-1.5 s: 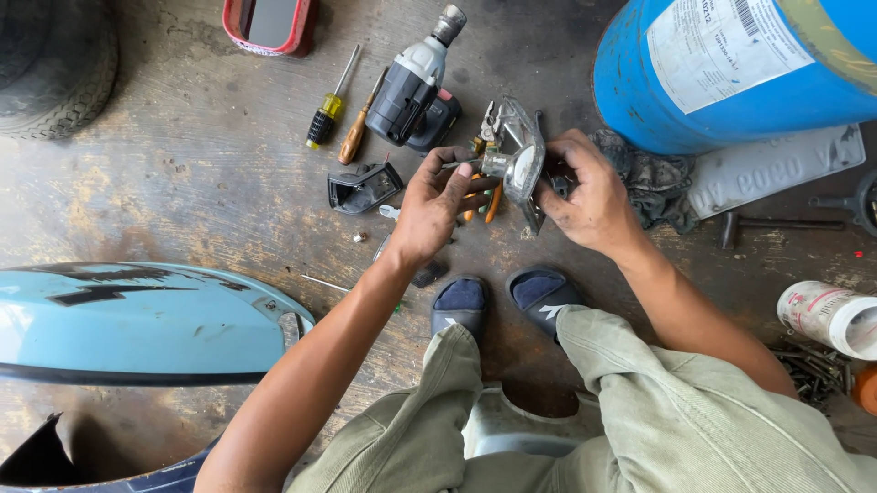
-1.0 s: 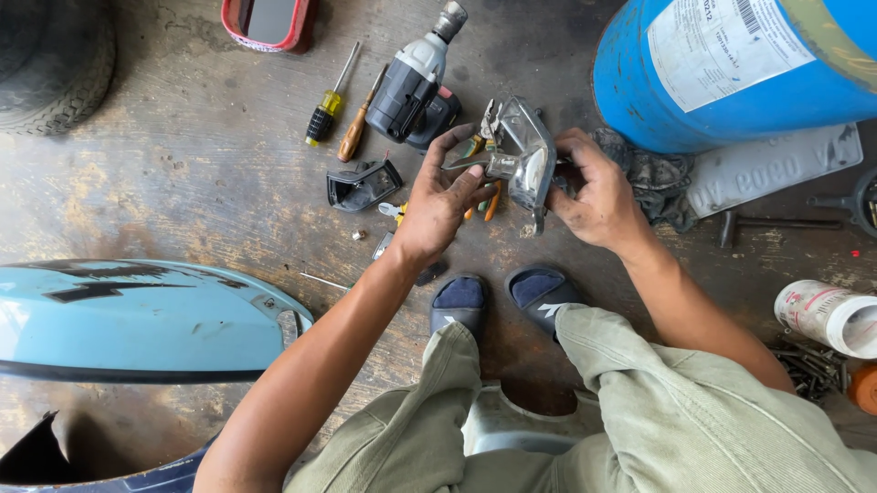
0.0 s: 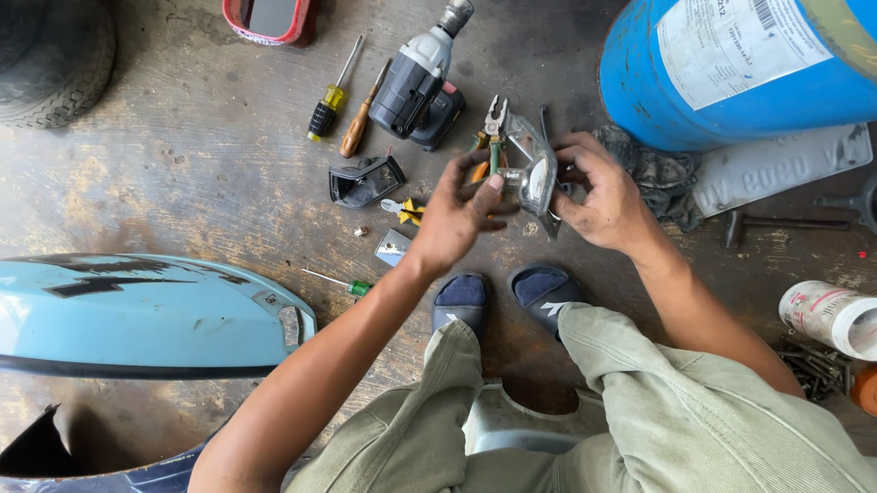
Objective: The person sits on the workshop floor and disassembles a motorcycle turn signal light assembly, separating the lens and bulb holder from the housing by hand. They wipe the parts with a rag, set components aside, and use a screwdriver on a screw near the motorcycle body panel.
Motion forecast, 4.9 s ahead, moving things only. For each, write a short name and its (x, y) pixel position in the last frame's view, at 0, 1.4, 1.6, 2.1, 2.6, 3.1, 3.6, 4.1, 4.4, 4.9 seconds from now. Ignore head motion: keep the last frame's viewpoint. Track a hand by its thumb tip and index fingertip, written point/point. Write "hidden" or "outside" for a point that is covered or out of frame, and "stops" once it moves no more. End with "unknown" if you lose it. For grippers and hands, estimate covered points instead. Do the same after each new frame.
chrome turn signal housing with amber bulb: (530, 171) (521, 176) (492, 179) (491, 184) (498, 198) (480, 192) (474, 189) (477, 185) (479, 177) (475, 169)
dirty dark green rag: (662, 181) (662, 181) (662, 181) (617, 161) (574, 171) (535, 176) (524, 182) (524, 189) (522, 182) (543, 167)
left hand: (501, 181)/(486, 153) (506, 190)/(501, 188) (520, 192)/(497, 180) (501, 210)/(459, 175) (515, 232)/(473, 169) (510, 211)/(450, 154) (491, 174)/(461, 156) (513, 180)/(469, 140) (493, 155)/(460, 138) (474, 142)/(460, 121)
right hand: (543, 193)/(548, 165) (527, 191)/(535, 167) (530, 194)/(529, 170) (634, 154)/(635, 148) (567, 195)/(559, 180) (534, 213)/(538, 174) (502, 218)/(513, 181) (503, 207)/(513, 166) (499, 195)/(510, 152) (552, 155)/(532, 157)

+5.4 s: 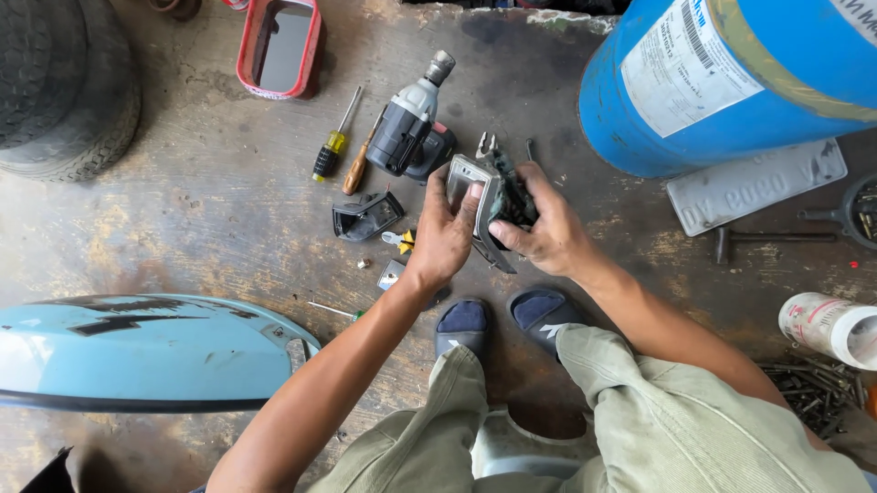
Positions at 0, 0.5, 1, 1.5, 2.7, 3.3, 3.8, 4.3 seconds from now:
chrome turn signal housing with amber bulb: (476, 203) (488, 212) (499, 209) (496, 202) (482, 182) (498, 181) (521, 176) (482, 208)
dirty dark green rag: (514, 196) (527, 204) (538, 197) (552, 191) (537, 231) stops
left hand: (489, 185)/(469, 163) (503, 214)/(478, 163) (514, 210)/(492, 161) (483, 181)/(487, 170) (460, 179)/(451, 177) (484, 194)/(461, 174) (448, 169)/(472, 195) (426, 222)/(432, 213)
right hand: (484, 235)/(495, 196) (528, 189)/(510, 181) (551, 191)/(535, 181) (579, 149)/(555, 156) (528, 205)/(534, 174) (552, 185)/(552, 166) (578, 179)/(579, 158) (537, 209)/(538, 186)

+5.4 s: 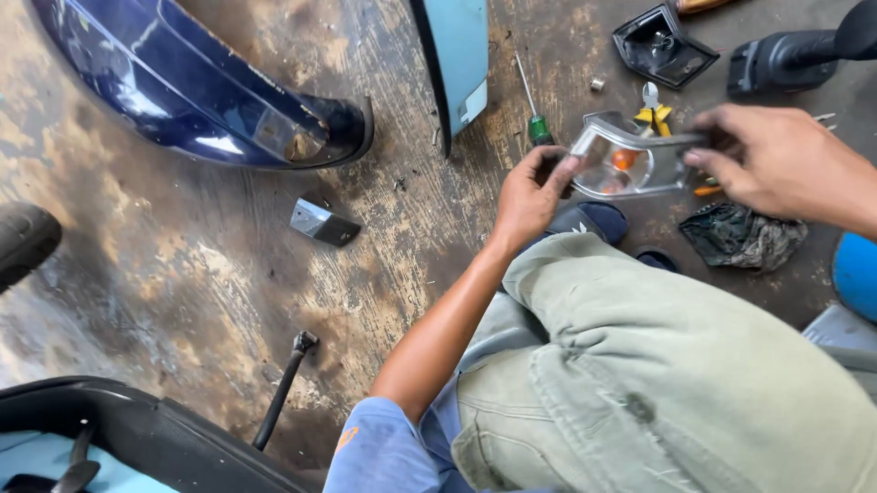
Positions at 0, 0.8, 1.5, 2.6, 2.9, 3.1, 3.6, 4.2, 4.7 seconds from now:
chrome turn signal housing with amber bulb: (628, 159) (497, 170) (537, 173) (531, 171) (447, 182) (416, 195) (415, 196) (446, 164) (555, 132)
left hand: (575, 165)/(573, 159) (464, 183)/(464, 177) (503, 181)/(499, 174) (462, 180)/(466, 175) (356, 198)/(305, 229) (352, 215)/(309, 235) (340, 199)/(328, 199) (382, 196)/(382, 191) (499, 153)/(499, 153)
right hand: (704, 157)/(705, 126) (544, 161)/(538, 142) (590, 165)/(587, 147) (582, 170)/(580, 154) (491, 169)/(485, 155) (455, 173)/(447, 170) (457, 174)/(451, 168) (498, 152)/(498, 138) (627, 128)/(631, 110)

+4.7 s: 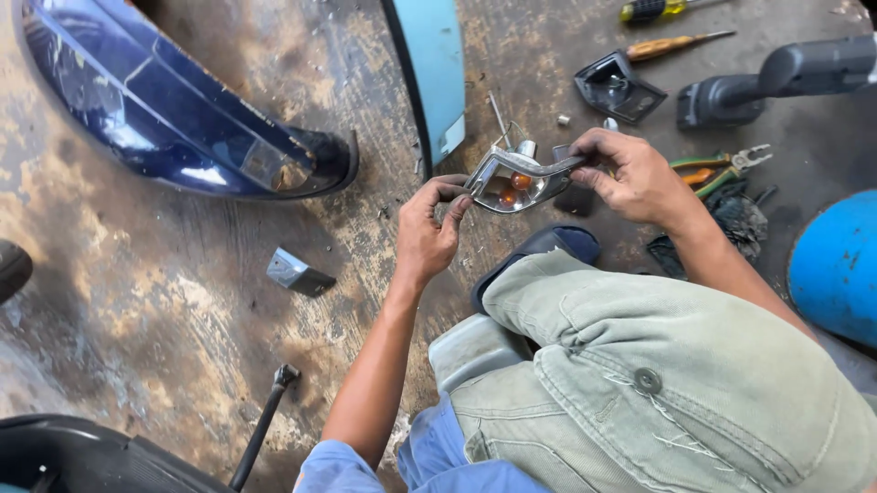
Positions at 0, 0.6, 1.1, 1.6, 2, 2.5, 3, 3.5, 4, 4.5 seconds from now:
chrome turn signal housing with amber bulb: (517, 181) (609, 159) (611, 170) (596, 165) (595, 164) (597, 164) (593, 166) (576, 170) (575, 147) (553, 28)
left hand: (470, 199)/(470, 198) (560, 167)/(546, 171) (565, 188)/(556, 175) (552, 182)/(543, 171) (550, 183)/(541, 171) (550, 186)/(539, 176) (554, 190)/(543, 181) (541, 195)/(530, 185) (513, 171)/(509, 142) (414, 107)/(411, 100)
right hand: (574, 177)/(577, 163) (664, 159)/(667, 141) (668, 153)/(679, 112) (653, 148)/(660, 115) (652, 146)/(658, 114) (658, 144)/(668, 116) (646, 142)/(653, 117) (626, 153)/(632, 125) (641, 130)/(642, 107) (584, 48)/(601, 26)

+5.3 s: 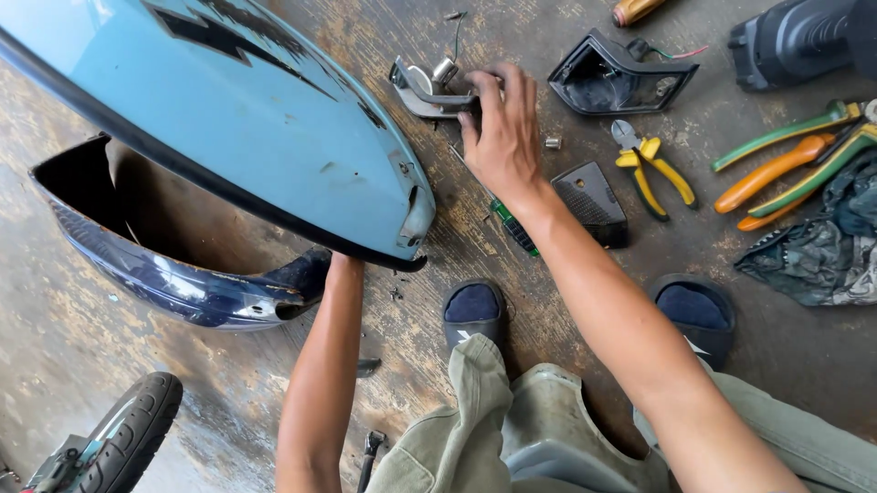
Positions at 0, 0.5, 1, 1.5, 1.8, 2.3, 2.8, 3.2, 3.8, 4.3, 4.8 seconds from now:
green-handled screwdriver: (502, 212) (502, 212) (502, 212) (502, 212) (502, 212) (502, 212) (502, 212) (502, 212) (502, 212) (515, 192) (509, 147)
left hand: (364, 199)/(359, 194) (350, 234)/(346, 227) (349, 234)/(347, 228) (353, 226)/(350, 221) (353, 224)/(352, 219) (368, 174)/(368, 171) (358, 180)/(360, 178) (333, 248)/(317, 231) (571, 270)/(579, 247) (475, 260)/(480, 246) (388, 214)/(356, 214)
right hand: (462, 109)/(473, 77) (412, 163)/(409, 153) (413, 159)/(409, 153) (413, 162)/(405, 154) (419, 163)/(411, 156) (421, 167)/(411, 153) (427, 177)/(419, 158) (463, 178)/(461, 161) (731, 173)/(738, 166) (519, 204)/(527, 176) (529, 157)/(514, 126)

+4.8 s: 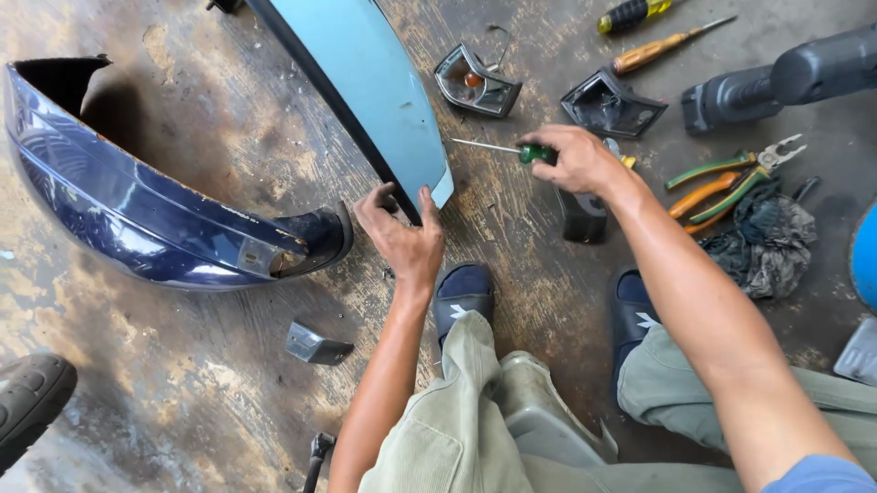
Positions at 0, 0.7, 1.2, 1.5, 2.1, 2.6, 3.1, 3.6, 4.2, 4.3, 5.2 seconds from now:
green-handled screwdriver: (528, 152) (519, 134) (516, 125) (515, 126) (520, 132) (529, 136) (532, 131) stops
left hand: (420, 186)/(391, 179) (421, 159)/(357, 156) (422, 155)/(360, 147) (420, 164)/(364, 150) (471, 200)/(457, 192) (479, 138)/(484, 149) (478, 142)/(483, 147) (478, 140)/(481, 142) (468, 185)/(465, 177) (460, 182)/(455, 177) (455, 157)/(466, 169)
right hand: (536, 167)/(525, 142) (528, 145)/(512, 128) (508, 132)/(511, 117) (499, 137)/(510, 111) (542, 129)/(534, 120) (523, 147)/(528, 120) (576, 104)/(569, 103) (562, 123)/(568, 106) (584, 103)/(594, 98) stops

